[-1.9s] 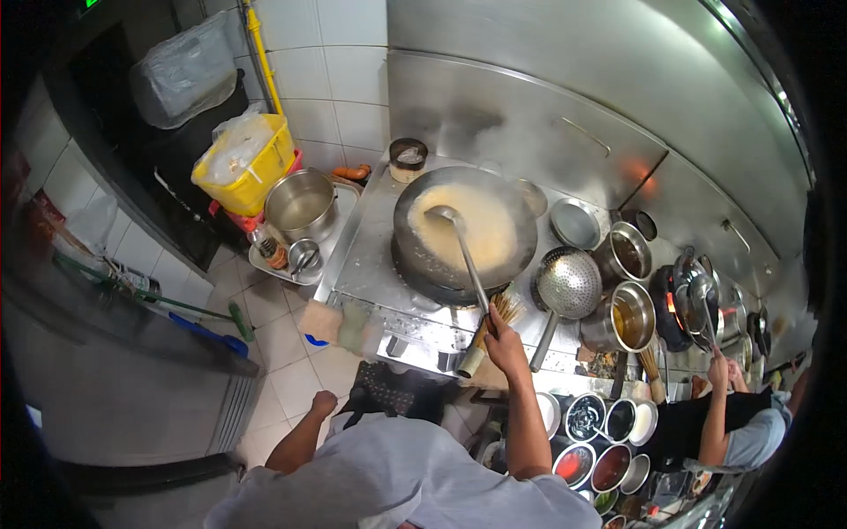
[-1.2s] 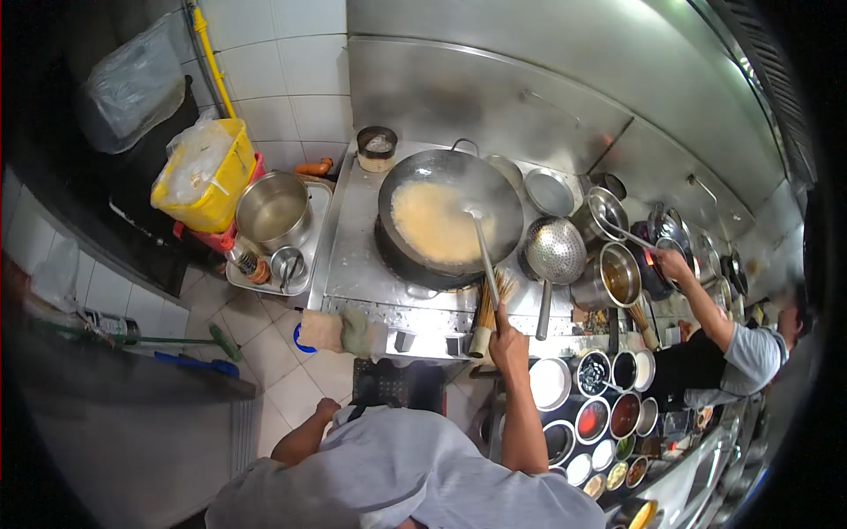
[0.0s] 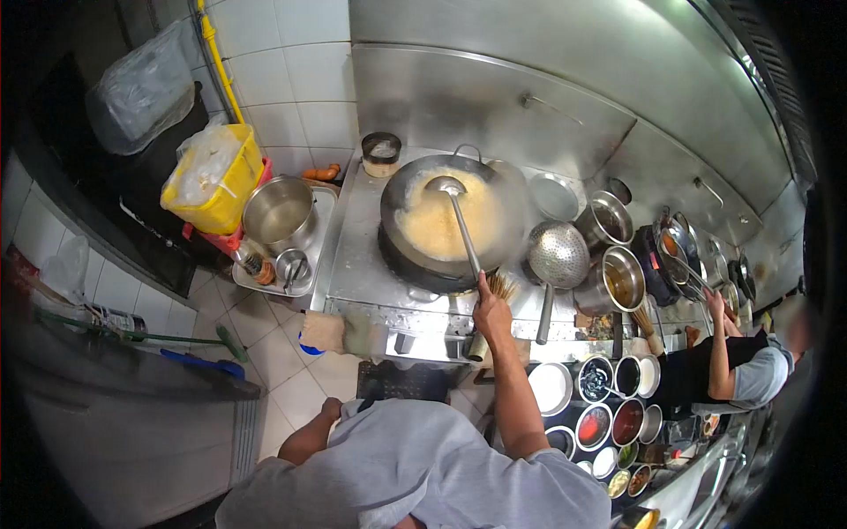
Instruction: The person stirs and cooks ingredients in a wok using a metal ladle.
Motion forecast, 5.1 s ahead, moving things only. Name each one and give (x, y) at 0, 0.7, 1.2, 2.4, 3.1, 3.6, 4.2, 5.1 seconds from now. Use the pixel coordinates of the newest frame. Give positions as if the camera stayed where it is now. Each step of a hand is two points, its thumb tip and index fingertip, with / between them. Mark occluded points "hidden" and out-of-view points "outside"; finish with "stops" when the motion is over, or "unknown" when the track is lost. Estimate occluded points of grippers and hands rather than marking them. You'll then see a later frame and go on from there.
long-handled metal ladle: (466, 235) (486, 281) (461, 250) (478, 280) (472, 246) (482, 281) (462, 254) (484, 282)
left hand: (346, 409)/(342, 409) (358, 401)/(354, 405) (355, 406)/(350, 406) (424, 376)/(444, 365) outside outside/(293, 520) (456, 278)/(457, 267) (454, 287)/(456, 276)
right hand: (482, 303)/(484, 271) (507, 371)/(511, 334) (482, 324)/(488, 293) (507, 371)/(511, 335) (486, 317)/(489, 285) (504, 368)/(510, 333) (484, 326)/(488, 294) (501, 368)/(509, 333)

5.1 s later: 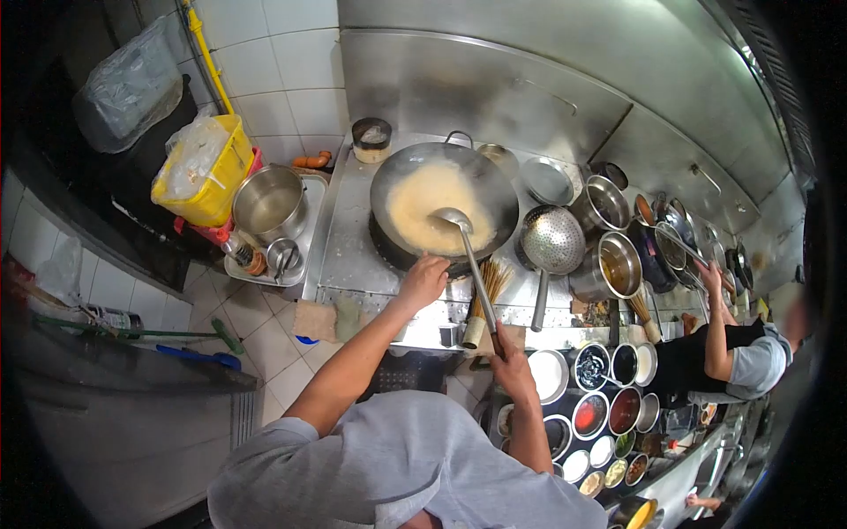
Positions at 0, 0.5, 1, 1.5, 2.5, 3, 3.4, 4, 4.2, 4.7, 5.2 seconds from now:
long-handled metal ladle: (475, 268) (456, 248) (469, 241) (478, 266) (460, 224) (478, 262) (468, 264) (460, 223) (470, 236) (476, 272) (454, 243)
right hand: (494, 357)/(502, 321) (482, 326)/(486, 292) (478, 291)/(480, 259) (499, 354)/(505, 317) (474, 293)/(477, 261) (496, 348)/(502, 312) (495, 342)/(501, 314) (472, 284)/(478, 260) (481, 302)/(486, 275) (498, 354)/(504, 328) (475, 312)/(480, 288)

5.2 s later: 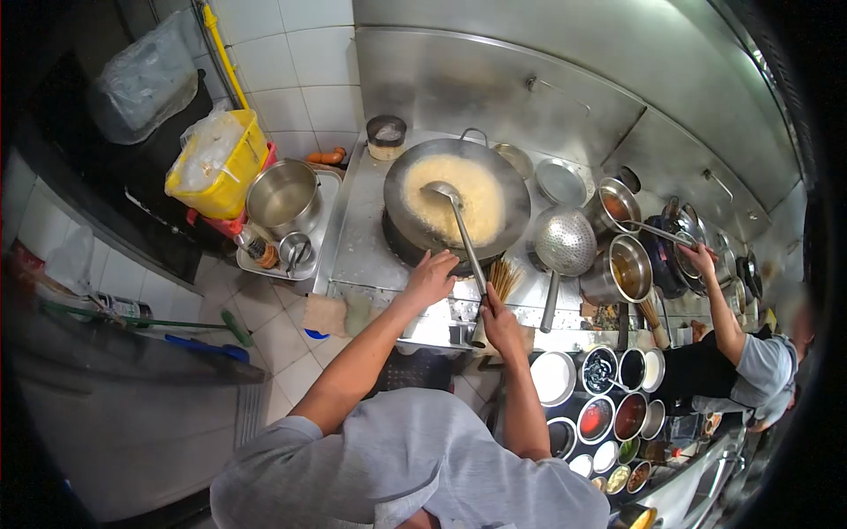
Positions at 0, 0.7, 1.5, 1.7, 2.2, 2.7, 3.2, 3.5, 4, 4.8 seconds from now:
long-handled metal ladle: (466, 241) (485, 252) (474, 258) (467, 238) (483, 237) (488, 278) (473, 260) (466, 230) (481, 243) (477, 265)
right hand: (485, 310)/(491, 287) (495, 325)/(505, 296) (491, 328)/(498, 300) (481, 302)/(486, 277) (491, 301)/(498, 274) (504, 363)/(514, 331) (492, 333)/(499, 303) (479, 291)/(485, 263) (489, 314)/(497, 285) (500, 343)/(507, 312)

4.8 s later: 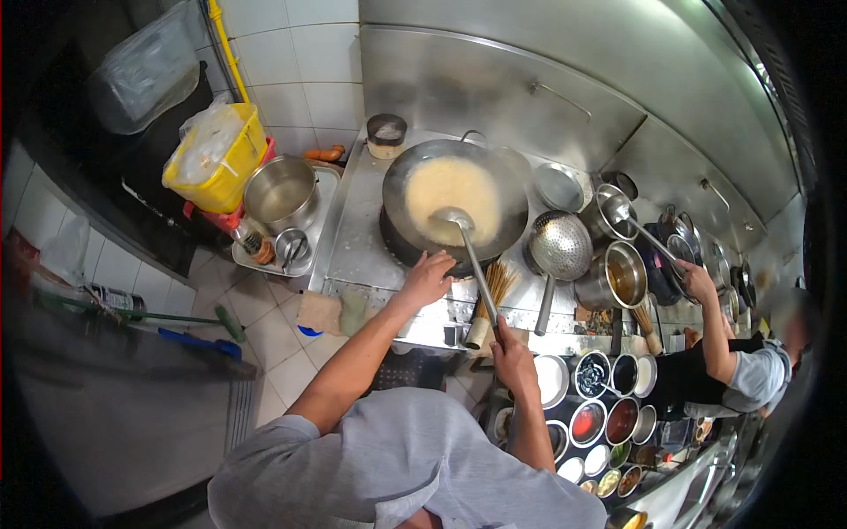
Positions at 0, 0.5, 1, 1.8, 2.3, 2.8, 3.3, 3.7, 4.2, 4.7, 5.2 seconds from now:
long-handled metal ladle: (475, 267) (468, 225) (484, 251) (470, 256) (472, 223) (484, 262) (480, 273) (462, 234) (480, 238) (484, 278) (469, 253)
right hand: (495, 345)/(503, 314) (478, 289)/(484, 259) (489, 326)/(499, 296) (490, 330)/(497, 302) (480, 286)/(488, 260) (492, 342)/(503, 310) (504, 355)/(511, 323) (476, 302)/(484, 273) (485, 304)/(494, 276) (502, 365)/(511, 331) (484, 326)/(492, 297)

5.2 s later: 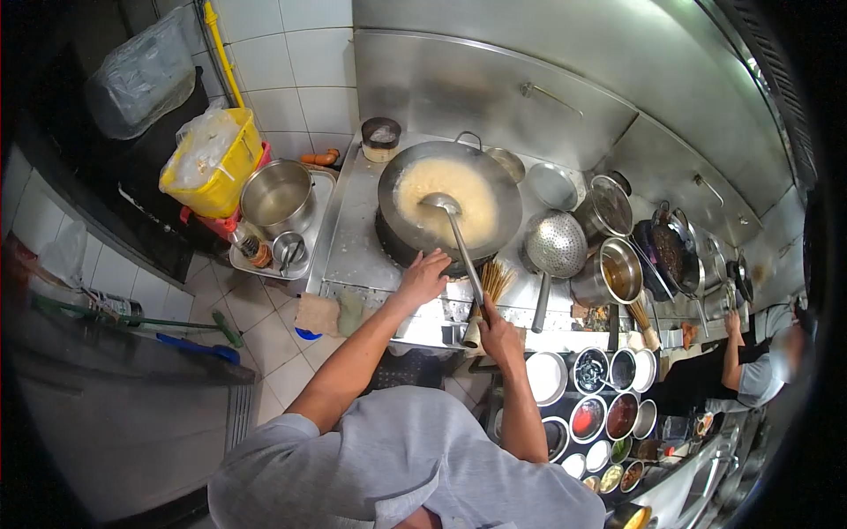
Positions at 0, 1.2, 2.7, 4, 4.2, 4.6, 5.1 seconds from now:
long-handled metal ladle: (464, 251) (478, 264) (458, 242) (474, 263) (466, 254) (462, 227) (476, 241)
right hand: (482, 323)/(489, 294) (494, 341)/(503, 314) (484, 318)/(486, 294) (501, 343)/(500, 320) (494, 333)/(494, 311) (472, 285)/(481, 263) (485, 316)/(494, 285)

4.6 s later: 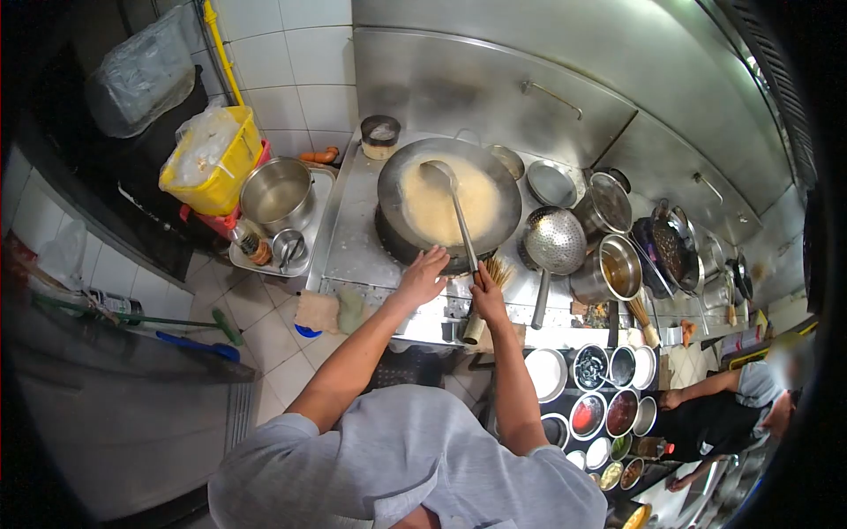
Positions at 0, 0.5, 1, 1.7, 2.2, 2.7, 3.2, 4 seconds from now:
long-handled metal ladle: (462, 224) (476, 238) (477, 261) (469, 222) (477, 261) (466, 258) (461, 219) (489, 256)
right hand: (471, 282)/(480, 260) (485, 312)/(494, 281) (498, 342)/(504, 315) (478, 283)/(486, 256) (491, 340)/(500, 308) (490, 337)/(496, 307) (474, 284)/(480, 255) (511, 329)/(519, 307)

